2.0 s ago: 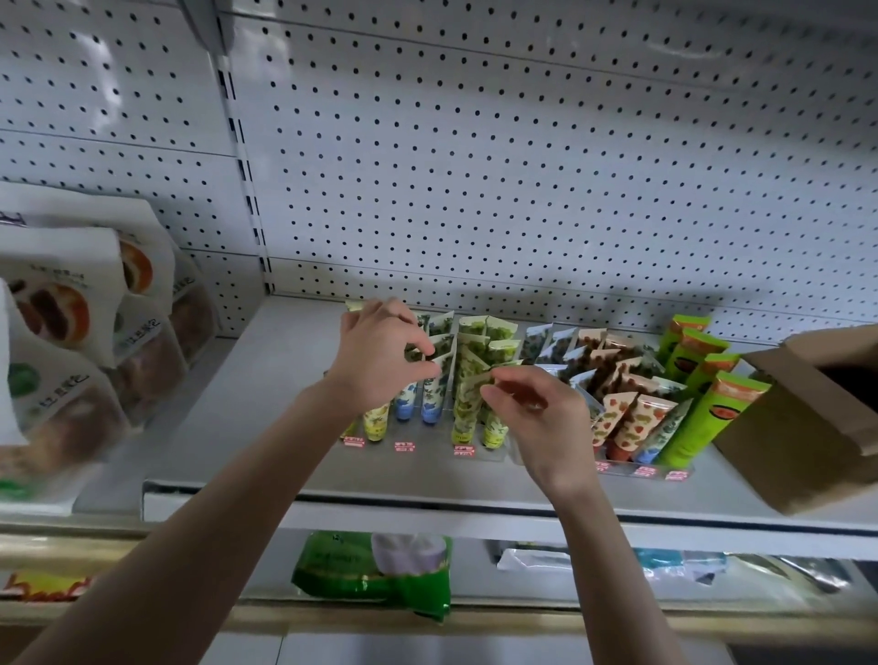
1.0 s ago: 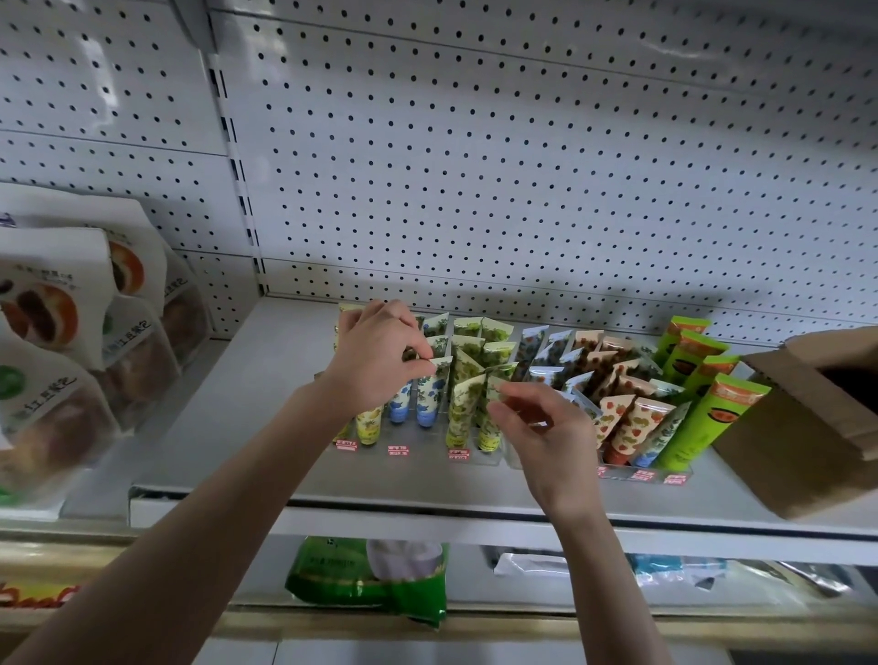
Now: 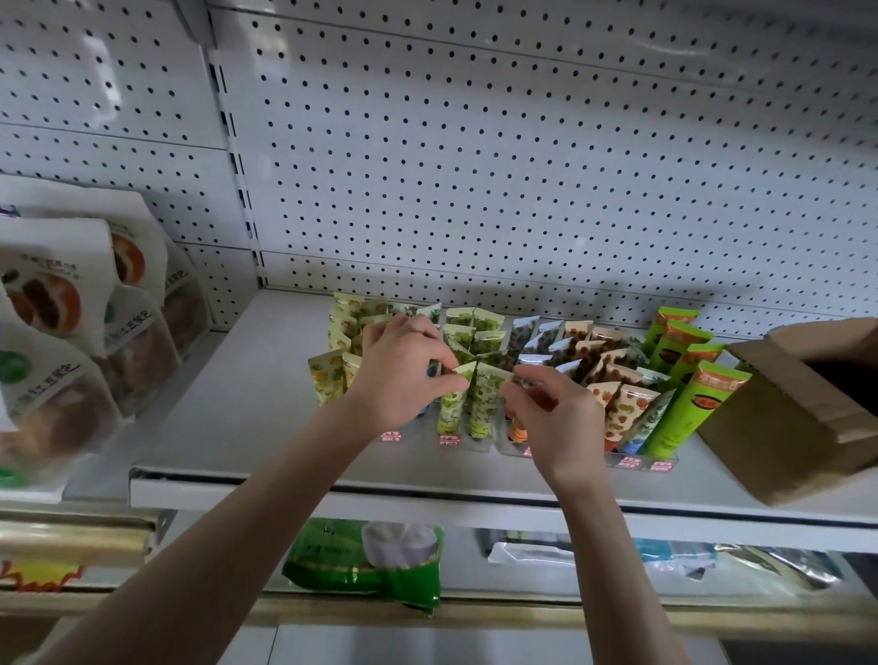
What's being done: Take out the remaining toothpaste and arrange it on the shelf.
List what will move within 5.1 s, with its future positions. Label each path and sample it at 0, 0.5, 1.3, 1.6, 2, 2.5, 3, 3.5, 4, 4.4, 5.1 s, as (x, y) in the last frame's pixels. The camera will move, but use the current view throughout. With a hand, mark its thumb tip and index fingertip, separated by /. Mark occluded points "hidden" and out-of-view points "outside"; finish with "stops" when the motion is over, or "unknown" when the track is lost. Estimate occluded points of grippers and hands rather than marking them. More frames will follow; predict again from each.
left hand: (470, 371)/(461, 359) (461, 363)/(457, 360) (459, 361)/(457, 359) (459, 361)/(457, 359) (461, 360)/(459, 354) (517, 348)/(511, 339) (546, 321)/(537, 316) (545, 325)/(537, 326) stops
right hand: (508, 381)/(511, 363) (505, 374)/(501, 369) (511, 371)/(496, 370) (513, 372)/(497, 366) (519, 371)/(507, 362) (586, 359)/(581, 350) (593, 324)/(586, 318) (567, 329)/(561, 324) (556, 333)/(558, 336) stops

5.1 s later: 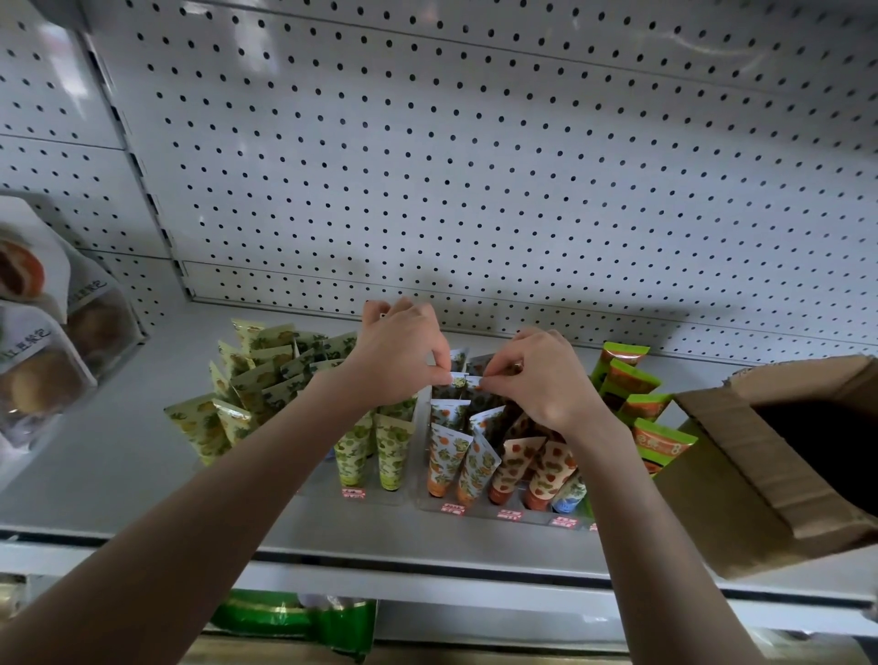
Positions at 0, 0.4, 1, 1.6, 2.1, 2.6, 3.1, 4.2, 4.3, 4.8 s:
left hand: (460, 365)/(454, 365) (460, 364)/(453, 366) (460, 367)/(455, 363) (458, 366)/(455, 362) (454, 336)/(452, 337) (461, 341)/(457, 344) (457, 340)/(453, 342) (462, 342)/(459, 337) (465, 341)/(460, 341) (462, 369)/(456, 365)
right hand: (478, 371)/(479, 373) (478, 374)/(480, 374) (479, 376)/(484, 374) (482, 373)/(482, 373) (489, 341)/(486, 337) (477, 347)/(478, 347) (477, 350)/(478, 351) (478, 343)/(482, 344) (481, 345)/(484, 350) (475, 372)/(475, 367)

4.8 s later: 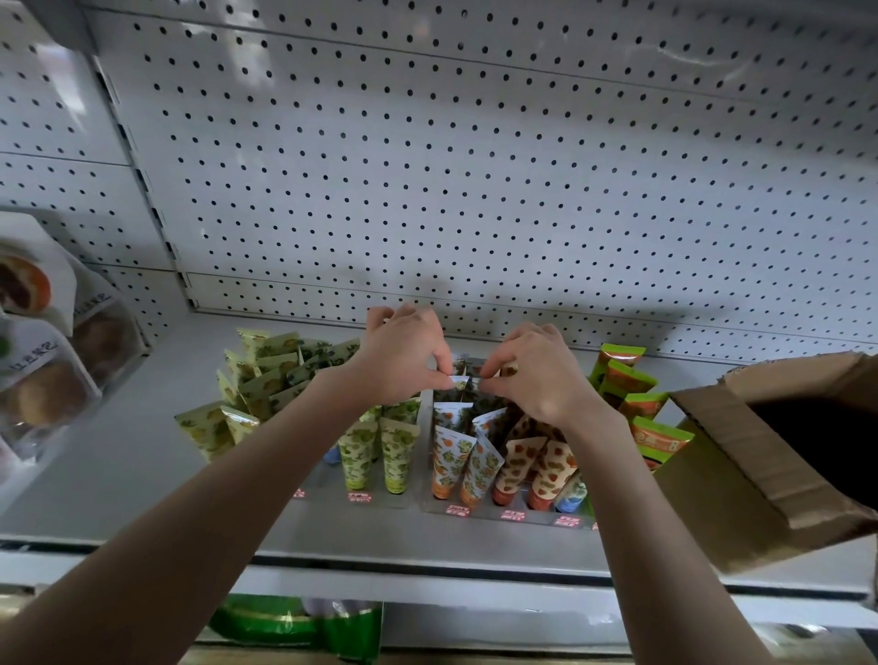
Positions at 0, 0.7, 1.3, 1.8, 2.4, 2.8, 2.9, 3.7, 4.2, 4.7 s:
left hand: (463, 373)/(458, 369) (464, 374)/(456, 372) (464, 404)/(459, 397) (460, 397)/(454, 395) (462, 397)/(454, 394) (464, 401)/(454, 393) (463, 398)/(455, 391) (463, 433)/(454, 428) stops
right hand: (476, 376)/(476, 371) (478, 370)/(477, 364) (476, 414)/(481, 409) (476, 405)/(478, 403) (477, 403)/(479, 402) (475, 405)/(477, 403) (475, 405)/(477, 401) (468, 445)/(478, 439) (473, 439)/(477, 441) (474, 440)/(478, 441)

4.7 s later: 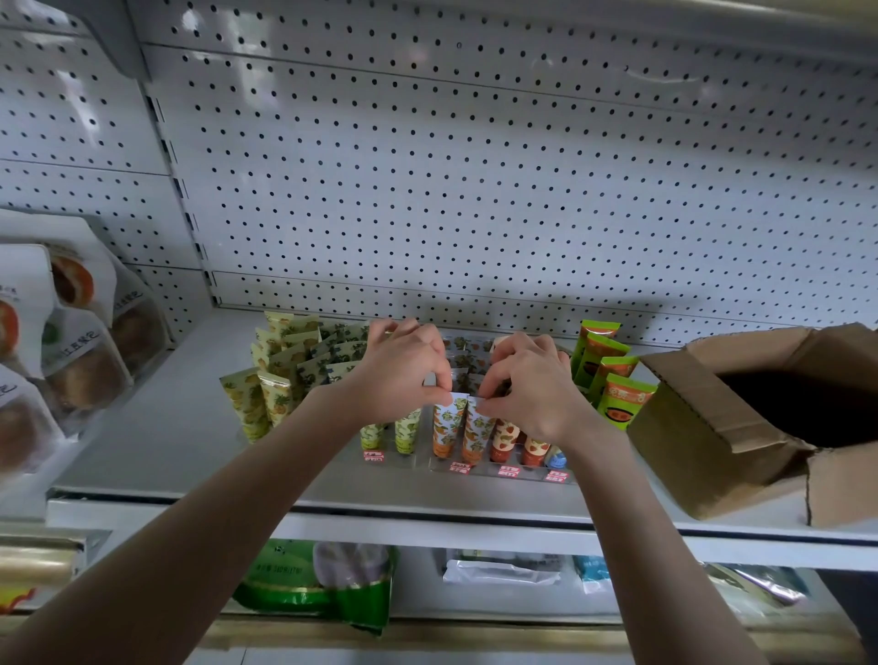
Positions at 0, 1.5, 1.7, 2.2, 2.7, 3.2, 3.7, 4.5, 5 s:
left hand: (459, 391)/(452, 387) (458, 396)/(452, 392) (458, 397)/(453, 391) (460, 395)/(451, 388) (491, 345)/(486, 343) (521, 323)/(509, 319) (524, 330)/(517, 330) (525, 330)/(516, 329) (530, 349)/(523, 348)
right hand: (473, 397)/(477, 398) (479, 404)/(478, 398) (478, 401)/(477, 397) (472, 396)/(476, 394) (525, 337)/(526, 336) (546, 323)/(547, 318) (531, 331)/(531, 328) (532, 331)/(529, 334) (535, 350)/(536, 343)

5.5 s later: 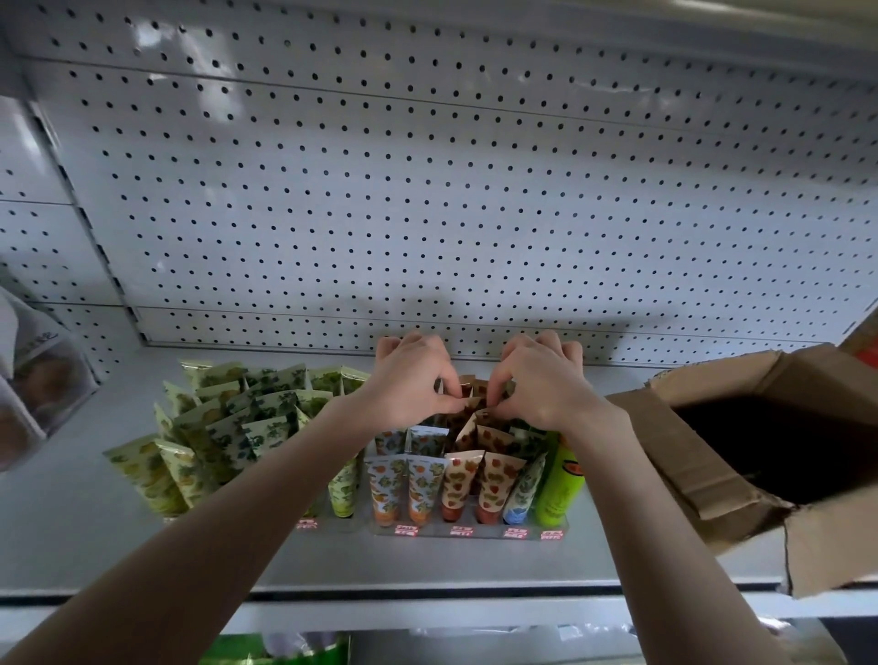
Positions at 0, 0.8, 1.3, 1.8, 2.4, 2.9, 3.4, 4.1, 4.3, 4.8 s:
left hand: (473, 393)/(466, 391) (471, 392)/(466, 393) (470, 393)/(465, 391) (476, 392)/(467, 389) (480, 428)/(470, 422) (470, 415)/(463, 419) (472, 417)/(465, 418) (482, 420)/(469, 415) (481, 445)/(468, 438) (478, 453)/(471, 456)
right hand: (482, 401)/(480, 401) (493, 392)/(491, 397) (492, 391)/(487, 395) (491, 385)/(485, 382) (483, 432)/(485, 427) (502, 410)/(494, 418) (499, 415)/(497, 423) (497, 428)/(501, 431) (493, 454)/(495, 452) (496, 450)/(491, 454)

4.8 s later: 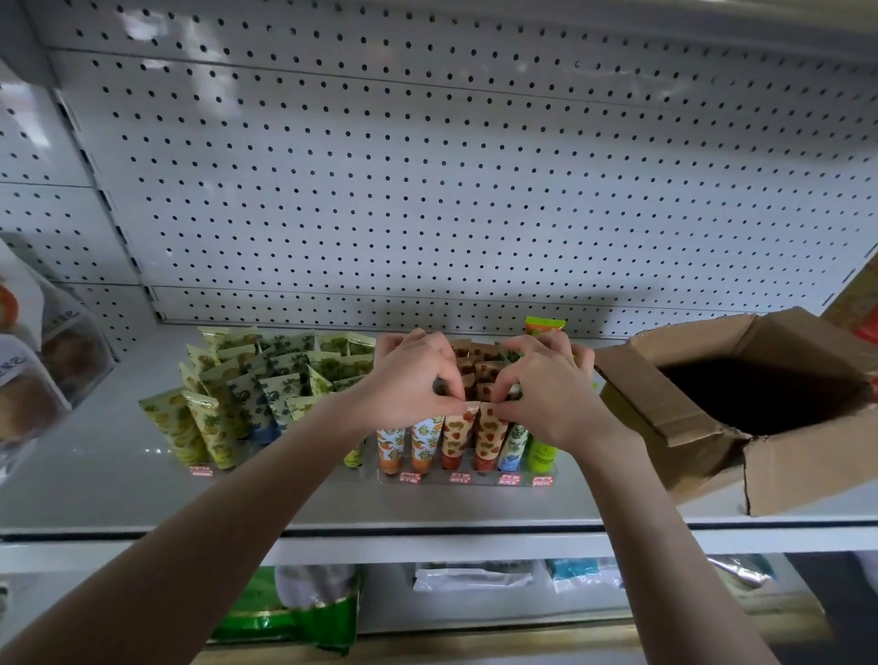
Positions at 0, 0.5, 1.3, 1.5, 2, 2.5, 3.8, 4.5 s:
left hand: (474, 401)/(467, 403) (478, 398)/(467, 395) (499, 433)/(496, 414) (515, 430)/(508, 405) (540, 419)/(528, 397) (534, 409)/(531, 401) (533, 404)/(529, 402) (545, 414)/(535, 397)
right hand: (490, 399)/(485, 403) (498, 382)/(499, 380) (547, 448)/(556, 437) (546, 444)/(561, 427) (554, 433)/(572, 408) (545, 425)/(556, 412) (549, 426)/(555, 406) (551, 428)/(560, 404)

